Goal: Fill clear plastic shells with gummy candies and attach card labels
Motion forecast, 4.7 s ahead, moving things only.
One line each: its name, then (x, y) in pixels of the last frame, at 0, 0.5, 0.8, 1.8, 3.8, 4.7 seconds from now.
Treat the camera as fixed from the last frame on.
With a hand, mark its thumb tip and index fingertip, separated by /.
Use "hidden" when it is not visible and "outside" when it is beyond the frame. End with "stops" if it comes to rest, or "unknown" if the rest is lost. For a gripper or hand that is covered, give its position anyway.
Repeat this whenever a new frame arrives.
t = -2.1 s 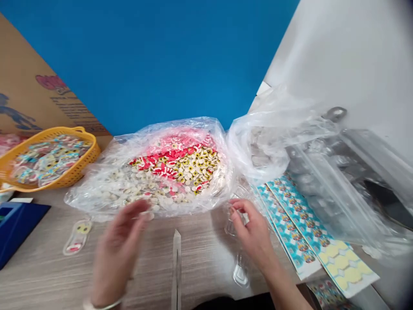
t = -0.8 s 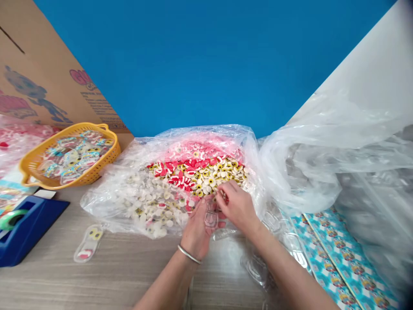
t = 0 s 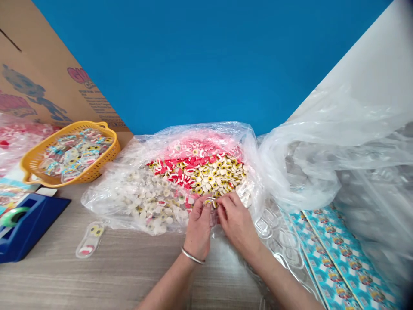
clear plastic candy shell: (210, 212) (206, 211) (213, 216) (237, 229) (110, 241) (112, 238)
left hand: (212, 202)/(211, 196) (213, 202)/(208, 197) (213, 205)/(214, 197) (241, 219)/(237, 210) (136, 234)/(129, 223) (206, 210)/(203, 206)
right hand: (223, 204)/(217, 204) (227, 195)/(225, 198) (224, 216)/(218, 218) (306, 182)/(300, 182) (288, 213)/(285, 204) (219, 196)/(215, 199)

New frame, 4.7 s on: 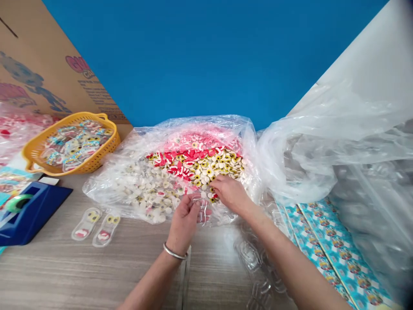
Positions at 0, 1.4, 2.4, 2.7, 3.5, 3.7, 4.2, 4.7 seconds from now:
clear plastic candy shell: (201, 208) (199, 204) (224, 207) (225, 208) (224, 208) (225, 207) (231, 224) (227, 248)
left hand: (204, 200)/(201, 197) (201, 197)/(200, 193) (225, 201)/(221, 193) (227, 203)/(223, 196) (227, 202)/(223, 195) (228, 202)/(223, 196) (223, 201)/(231, 203) (234, 252)/(234, 226)
right hand: (217, 188)/(213, 191) (224, 192)/(218, 191) (288, 187)/(281, 183) (296, 176)/(292, 169) (286, 161)/(288, 152) (293, 162)/(297, 151) (274, 224)/(264, 217) (230, 234)/(225, 226)

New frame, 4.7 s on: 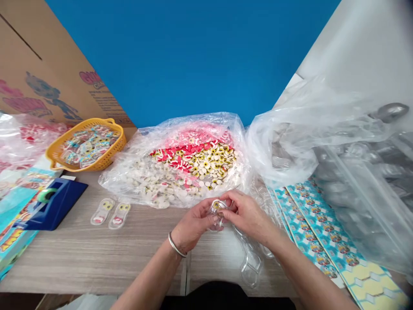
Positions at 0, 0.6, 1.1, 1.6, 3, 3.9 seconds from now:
clear plastic candy shell: (217, 214) (137, 219) (131, 209) hidden (121, 213) (121, 213)
left hand: (223, 217)/(225, 201) (138, 217)/(131, 211) (133, 212)/(127, 209) unknown
right hand: (222, 210)/(218, 203) (221, 225)/(219, 219) (267, 229)/(264, 224) (247, 229)/(242, 229) (205, 183)/(203, 187) (209, 191)/(201, 188)

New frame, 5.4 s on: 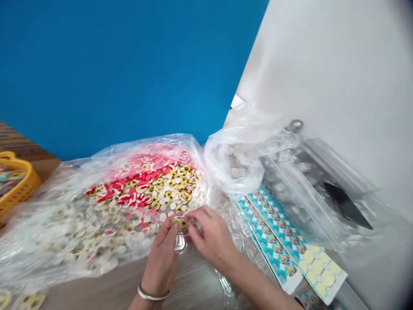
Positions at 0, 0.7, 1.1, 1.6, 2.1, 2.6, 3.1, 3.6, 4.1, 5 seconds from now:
clear plastic candy shell: (180, 233) (182, 230) (187, 230) (184, 239) (162, 233) (169, 226) (173, 229) (175, 231) (166, 244) (158, 288)
left hand: (180, 221)/(181, 214) (186, 219)/(183, 213) (187, 219)/(186, 211) (169, 229)/(184, 217) (147, 223)/(159, 212) (152, 220)/(167, 207) (181, 236)/(171, 209) (172, 227)/(172, 212) (158, 236)/(165, 223) (161, 282)/(162, 266)
right hand: (192, 221)/(188, 218) (238, 175)/(237, 165) (232, 187)/(232, 175) (190, 242)/(196, 224) (189, 192)/(188, 193) (177, 236)/(174, 241) (213, 229)/(211, 222) (208, 230)/(207, 221) (205, 263)/(199, 247) (171, 278)/(171, 272)

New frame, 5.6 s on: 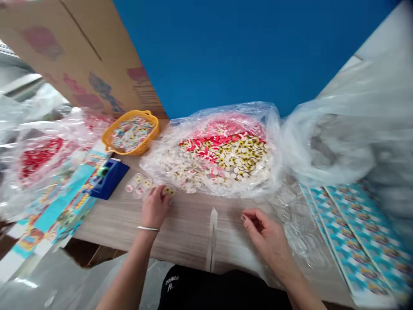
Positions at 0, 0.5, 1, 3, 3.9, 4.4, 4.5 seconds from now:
clear plastic candy shell: hidden hidden (282, 230) (226, 183) stops
left hand: (169, 195)/(168, 188) (188, 195)/(185, 191) (272, 228)/(279, 225) (223, 173)/(228, 172) (226, 173)/(225, 173) stops
right hand: (244, 217)/(241, 216) (302, 241)/(289, 228) (297, 226)/(292, 224) (232, 181)/(226, 177) (231, 165)/(229, 167) (226, 181)/(222, 183) (227, 181)/(223, 182)

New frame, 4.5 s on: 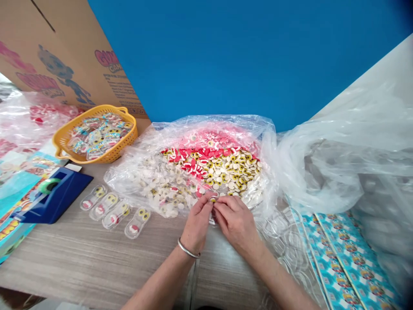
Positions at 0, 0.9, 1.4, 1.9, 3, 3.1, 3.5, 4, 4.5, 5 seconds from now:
clear plastic candy shell: (213, 209) (211, 200) (210, 200) (231, 217) (257, 232) (259, 238) (248, 253) (248, 268) (241, 263) (244, 273)
clear plastic shell lid: hidden hidden hidden hidden (305, 200) (286, 221) (260, 254) (254, 266) (265, 265) (245, 272)
left hand: (215, 201)/(217, 196) (207, 188)/(210, 186) (204, 188)/(212, 184) (236, 217)/(231, 199) (258, 224)/(253, 212) (260, 228)/(255, 215) (261, 246)/(251, 226) (260, 260)/(259, 240) (239, 237)/(248, 230) (255, 262)/(255, 248)
right hand: (216, 209)/(211, 208) (207, 164)/(204, 163) (218, 202)/(214, 201) (246, 230)/(237, 227) (323, 209)/(312, 207) (304, 223)/(294, 221) (271, 249)/(260, 243) (269, 263)/(258, 237) (277, 263)/(268, 254) (254, 254)/(245, 248)

